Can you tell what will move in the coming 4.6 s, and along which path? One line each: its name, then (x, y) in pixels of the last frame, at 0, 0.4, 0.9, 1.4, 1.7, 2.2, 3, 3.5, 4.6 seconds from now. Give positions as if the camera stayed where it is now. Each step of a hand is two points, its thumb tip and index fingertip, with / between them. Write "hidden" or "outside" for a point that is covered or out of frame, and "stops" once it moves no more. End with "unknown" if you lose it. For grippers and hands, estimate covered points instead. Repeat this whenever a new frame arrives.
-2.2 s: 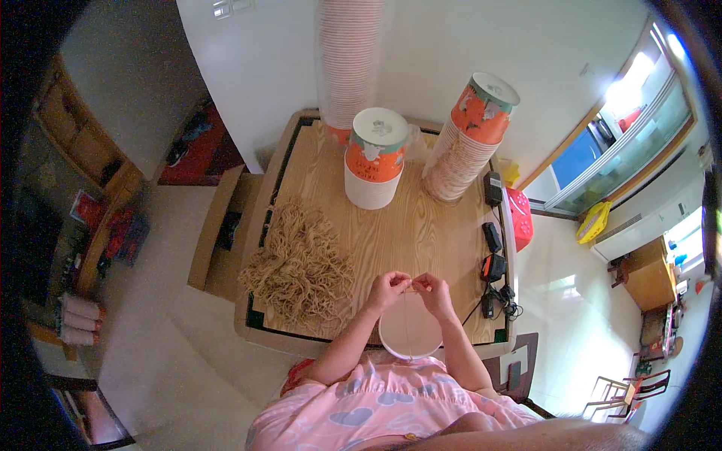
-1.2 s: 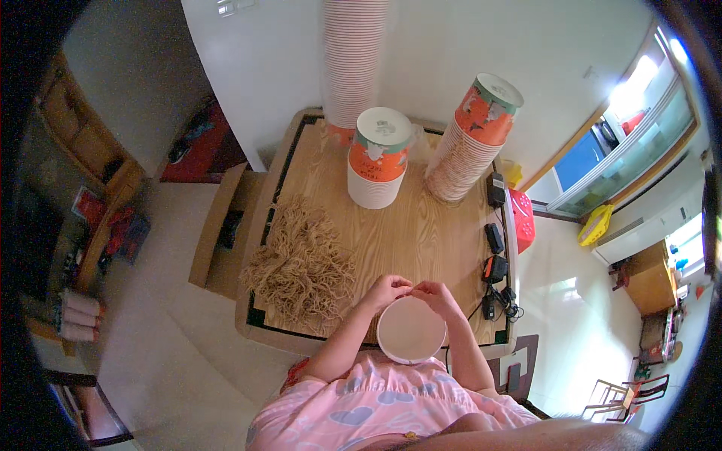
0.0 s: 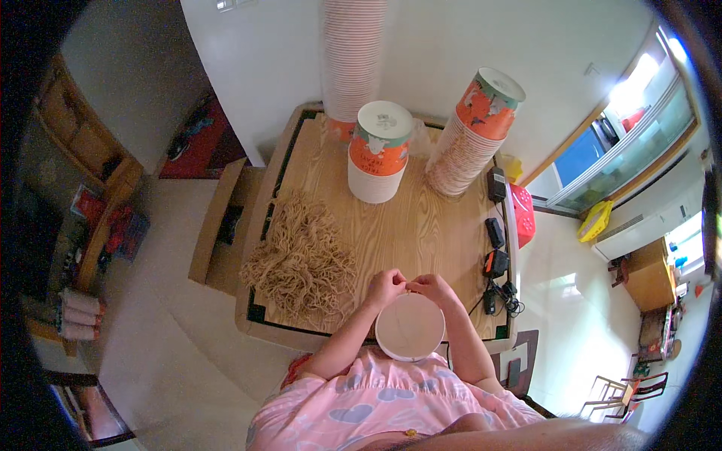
piece of tan twine: (398, 316) (399, 314) (392, 316) (393, 319) (393, 319) (393, 321) (394, 329) (393, 333) (395, 336)
left hand: (404, 283)/(401, 283) (406, 281)/(405, 279) (407, 286)/(405, 284) (407, 286)/(405, 285) (407, 287)/(405, 285) (406, 286)/(404, 286) (411, 295)/(411, 293) (410, 299)/(409, 296) (410, 300)/(408, 299)
right hand: (410, 285)/(411, 290) (407, 287)/(409, 288) (414, 282)/(414, 287) (417, 278)/(416, 285) (413, 284)/(412, 289) (413, 287)/(415, 291) (416, 299)/(416, 298) (419, 303)/(420, 297) (420, 310)/(420, 303)

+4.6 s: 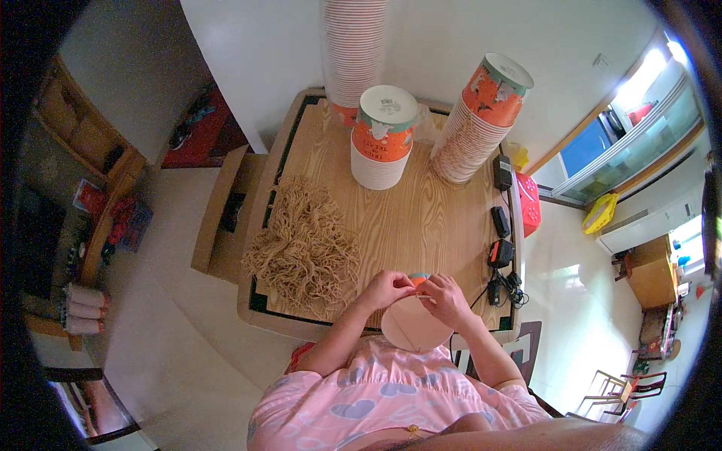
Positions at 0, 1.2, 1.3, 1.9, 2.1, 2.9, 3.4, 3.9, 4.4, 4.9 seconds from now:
orange and green paper bucket: (417, 317) (417, 317) (417, 317) (422, 318) (417, 318) (417, 309) (417, 284) (428, 270) (424, 287) (440, 282)
piece of tan twine: (398, 326) (401, 325) (401, 325) (405, 324) (413, 302) (415, 282) (418, 271) (417, 260) (415, 272) (440, 261)
left hand: (413, 290)/(412, 289) (411, 284)/(408, 283) (411, 284)/(408, 283) (415, 284)/(411, 282) (416, 280)/(412, 279) (416, 268)/(417, 261) (400, 280)/(399, 267) (391, 262)/(388, 253) (407, 271)/(391, 248) (407, 275)/(410, 263)
right hand: (424, 301)/(423, 293) (425, 296)/(425, 289) (425, 296)/(425, 289) (427, 294)/(427, 289) (427, 293)/(429, 285) (423, 277)/(426, 266) (442, 269)/(440, 266) (442, 268)/(437, 269) (437, 269)/(430, 271) (475, 250)/(472, 246)

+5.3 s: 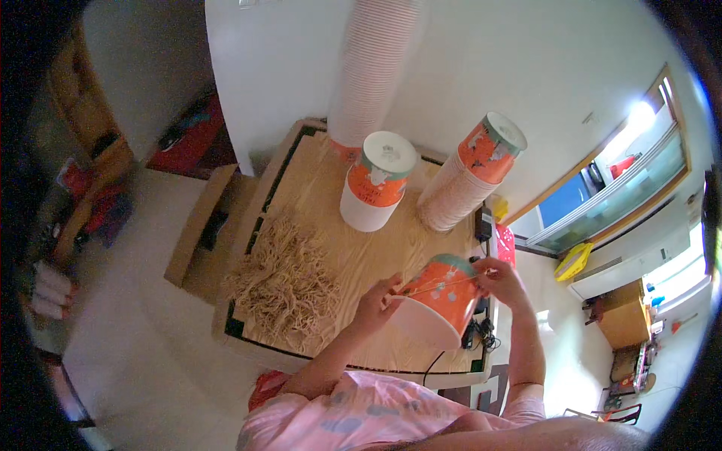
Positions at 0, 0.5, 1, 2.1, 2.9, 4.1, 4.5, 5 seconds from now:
orange and green paper bucket: (437, 300) (538, 117) (511, 127) (494, 145) (489, 144) (494, 146) stops
left hand: (399, 300)/(398, 275) (375, 303)/(374, 293) (374, 305)/(375, 296) (374, 306)/(374, 298) (375, 306)/(374, 298) (353, 195)/(353, 194) (350, 191)/(350, 193) (349, 185)/(350, 188)
right hand: (479, 277)/(478, 269) (574, 142)/(576, 130) (544, 138)/(544, 127) (527, 157)/(525, 146) (515, 165)/(520, 139) (412, 200)/(411, 203) (409, 197)/(407, 199) (412, 191)/(410, 191)

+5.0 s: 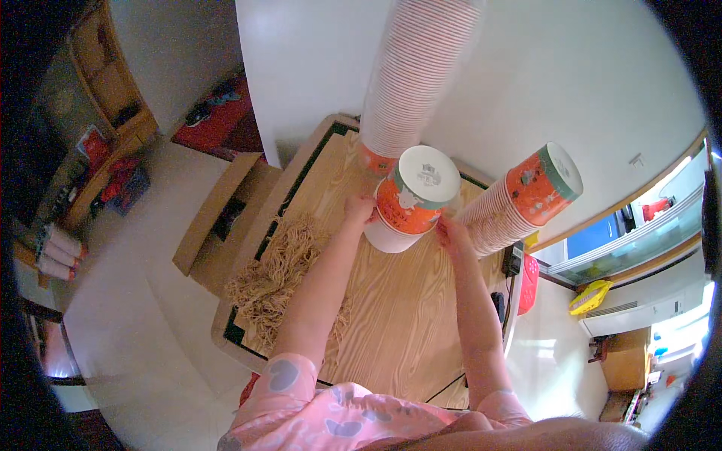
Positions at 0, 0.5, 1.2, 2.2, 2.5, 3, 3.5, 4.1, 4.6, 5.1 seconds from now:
orange and green paper bucket: (417, 189) (425, 198) (404, 332) (402, 349) stops
piece of tan twine: hidden hidden hidden (382, 388) (392, 376) (392, 372) (395, 344) (386, 313) (403, 324) (403, 383)
left hand: (368, 199)/(369, 203) (371, 198)/(370, 197) (332, 311)/(332, 309) (378, 390)/(379, 384) (389, 381)/(388, 376) (391, 372)/(391, 367) (384, 346)/(390, 334) (329, 295)/(332, 289) (287, 280)/(287, 277) (308, 296)/(316, 282)
right hand: (436, 214)/(434, 213) (461, 210)/(451, 206) (425, 354)/(427, 355) (419, 394)/(425, 379) (391, 387)/(397, 369) (411, 364)/(410, 364) (404, 361)/(415, 340) (437, 331)/(439, 325) (478, 366)/(483, 368) (461, 408)/(474, 414)

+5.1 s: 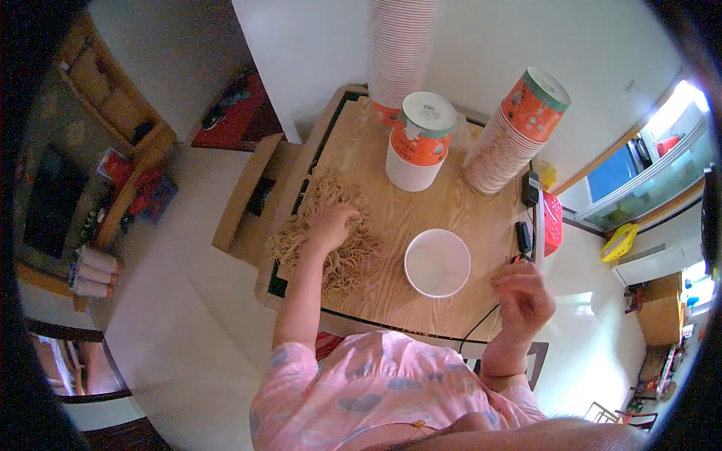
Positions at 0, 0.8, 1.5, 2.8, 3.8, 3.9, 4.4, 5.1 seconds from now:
orange and green paper bucket: (438, 263) (438, 263) (438, 263) (438, 263) (428, 281) stops
piece of tan twine: (435, 258) (429, 303) (443, 294) (439, 298) (441, 273) (443, 268) stops
left hand: (347, 231)/(353, 217) (391, 263)/(385, 232) (421, 294)/(422, 287) (436, 303)/(435, 298) (444, 274)/(440, 273) (444, 268)/(441, 267) (449, 266)/(447, 266) (449, 266)/(447, 265)
right hand: (493, 282)/(507, 287) (466, 325)/(473, 323) (462, 295)/(466, 290) (443, 297)/(445, 298) (468, 264)/(463, 262) (470, 265)/(463, 263) (463, 266)/(458, 263) (460, 265)/(455, 264)

